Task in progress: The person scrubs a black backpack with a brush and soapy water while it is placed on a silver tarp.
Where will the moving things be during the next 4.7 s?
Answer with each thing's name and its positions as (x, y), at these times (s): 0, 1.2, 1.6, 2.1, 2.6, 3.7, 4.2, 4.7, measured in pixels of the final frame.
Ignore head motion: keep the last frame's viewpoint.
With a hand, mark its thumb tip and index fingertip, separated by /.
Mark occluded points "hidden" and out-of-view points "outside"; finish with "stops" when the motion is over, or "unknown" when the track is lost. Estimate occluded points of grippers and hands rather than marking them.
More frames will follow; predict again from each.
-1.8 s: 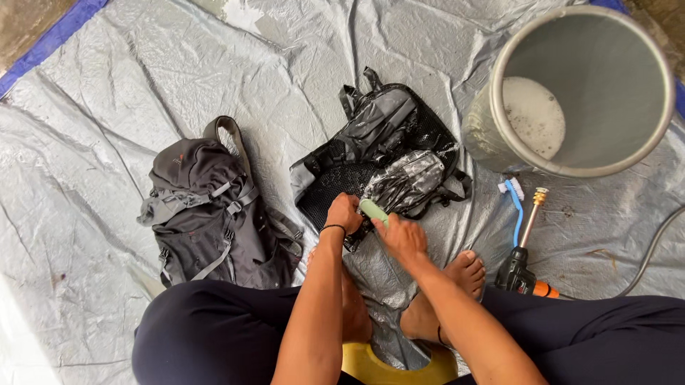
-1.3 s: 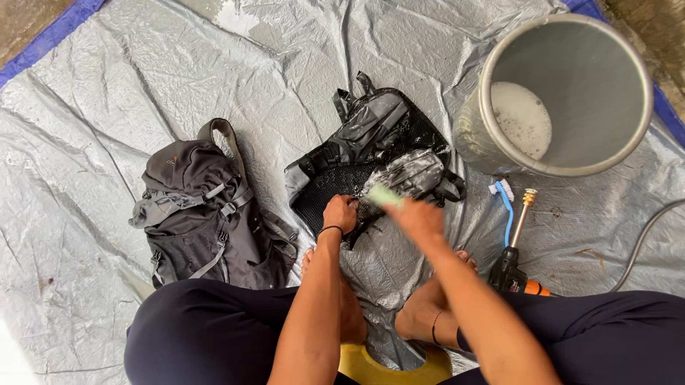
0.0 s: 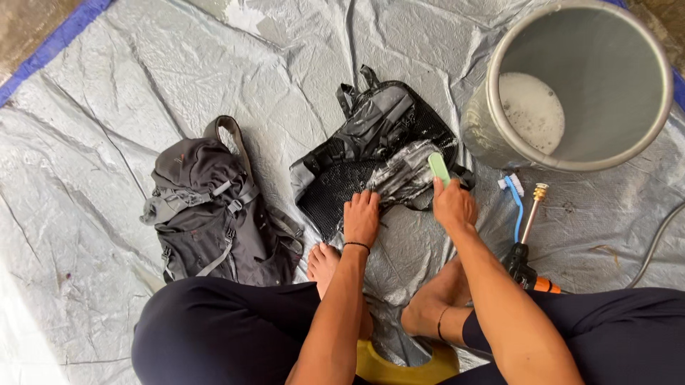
light green scrub brush: (439, 169) (393, 204) (387, 207) (387, 195) (427, 160) (374, 197) (414, 148) (427, 157)
left hand: (382, 201)/(377, 204) (381, 199)/(372, 202) (374, 205)/(364, 203) (377, 220)/(360, 192) (385, 218)/(345, 197) stops
right hand: (432, 182)/(450, 192) (389, 217)/(407, 224) (384, 221)/(402, 225) (387, 212)/(410, 206) (418, 175)/(440, 184) (376, 216)/(399, 209) (408, 161)/(434, 172) (420, 168)/(437, 184)

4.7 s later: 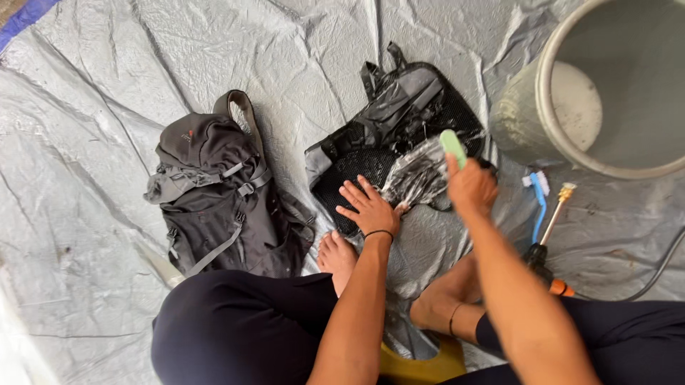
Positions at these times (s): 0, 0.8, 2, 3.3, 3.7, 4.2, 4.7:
light green scrub brush: (454, 148) (459, 140) (423, 176) (440, 191) (428, 188) (420, 189) (420, 189)
left hand: (404, 211)/(359, 181) (404, 212)/(361, 180) (403, 210)/(361, 179) (442, 175)/(430, 158) (423, 168)/(412, 180) (417, 172)/(413, 169) (416, 171)/(410, 170)
right hand: (446, 160)/(461, 177) (450, 148)/(468, 165) (428, 198)/(444, 203) (427, 209)/(443, 210) (414, 215)/(434, 196) (402, 216)/(420, 194) (403, 220)/(422, 191)

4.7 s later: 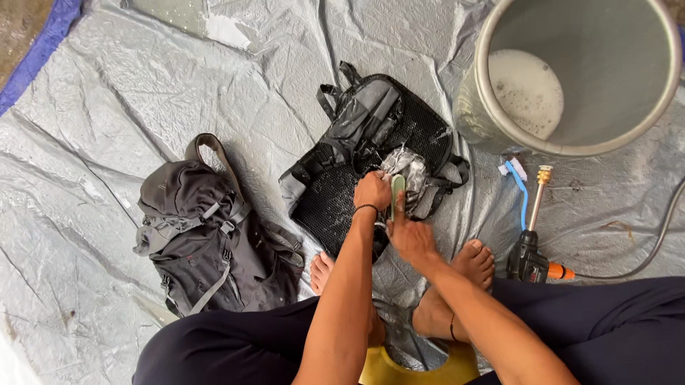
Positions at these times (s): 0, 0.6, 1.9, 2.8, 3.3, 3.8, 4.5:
light green scrub brush: (397, 195) (419, 147) (426, 150) (371, 194) (423, 141) (438, 149) (441, 151)
left hand: (389, 177)/(386, 177) (392, 173)/(394, 175) (392, 201)/(391, 184) (395, 221)/(399, 227) (428, 242)/(397, 203) (434, 233)/(401, 207) (390, 165)/(383, 168)
right hand: (386, 228)/(399, 196) (406, 179)/(424, 147) (410, 167)/(433, 146) (399, 192)/(407, 158) (418, 185)/(426, 159) (427, 173)/(444, 145) (421, 171)/(444, 170)

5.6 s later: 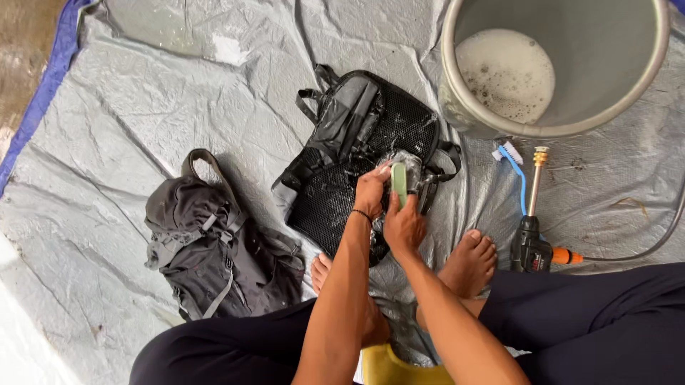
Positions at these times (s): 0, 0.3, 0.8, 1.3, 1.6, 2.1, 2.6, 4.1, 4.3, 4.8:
light green scrub brush: (399, 183) (394, 184) (410, 192) (394, 190) (424, 171) (406, 178) (411, 158) (532, 5) (509, 48) (491, 81)
left hand: (393, 172)/(394, 162) (386, 166)/(392, 166) (397, 167)/(399, 173) (399, 158)/(396, 160) (397, 145)/(398, 146) (392, 137)/(393, 136) (394, 146)/(397, 144) (393, 162)/(399, 157) (388, 168)/(377, 183) (411, 200)/(375, 176)
right hand: (393, 196)/(401, 208) (383, 200)/(394, 210) (403, 213)/(421, 218) (391, 209)/(407, 215) (416, 186)/(420, 200) (398, 194)/(404, 210) (402, 178)/(405, 189) (500, 44)/(531, 43) (528, 76)/(516, 89) (496, 81)/(506, 93)

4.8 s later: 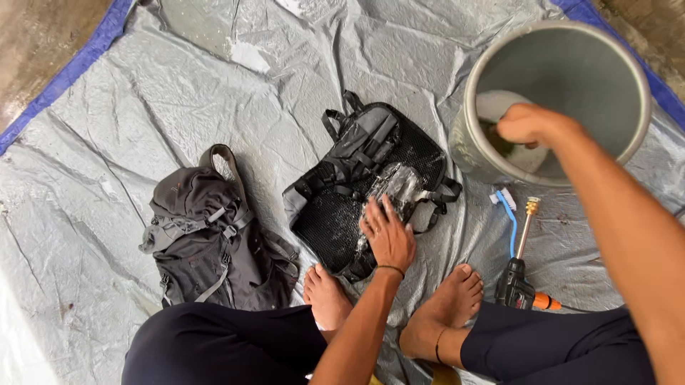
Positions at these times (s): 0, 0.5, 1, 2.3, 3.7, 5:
light green scrub brush: (501, 133) (389, 191) (372, 220) (473, 132) (424, 162) (428, 204)
left hand: (412, 227)/(383, 198) (411, 260)/(379, 232) (403, 265)/(384, 236) (406, 220)/(376, 197) (354, 227)/(343, 214) (361, 226)/(346, 220)
right hand: (506, 133)/(512, 145) (393, 208)/(412, 188) (377, 239)/(391, 231) (449, 151)/(448, 155) (422, 182)/(429, 190) (419, 220)/(427, 236)

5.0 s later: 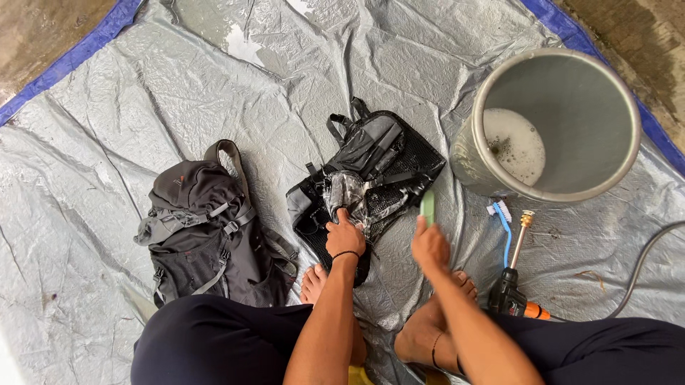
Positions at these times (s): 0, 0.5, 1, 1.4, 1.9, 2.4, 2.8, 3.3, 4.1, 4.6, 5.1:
light green scrub brush: (427, 210) (388, 219) (385, 223) (434, 144) (498, 147) (482, 103) (370, 212) (407, 200) (382, 206) (387, 196) (392, 197)
left hand: (362, 227)/(347, 221) (363, 228)/(347, 220) (363, 226)/(347, 220) (360, 222)/(359, 204) (369, 210)/(359, 206) (366, 224)/(354, 214) (377, 242)/(350, 207) (386, 256)/(358, 206) (376, 248)/(360, 203) (380, 257)/(358, 206) (367, 238)/(361, 205)
right hand: (418, 225)/(424, 241) (377, 235)/(390, 241) (375, 239)/(397, 245) (419, 157)/(416, 175) (492, 148)/(503, 162) (472, 127)/(470, 156) (369, 234)/(390, 236) (400, 215)/(412, 231) (371, 233)/(384, 239) (380, 221)/(402, 218) (381, 215)/(389, 225)

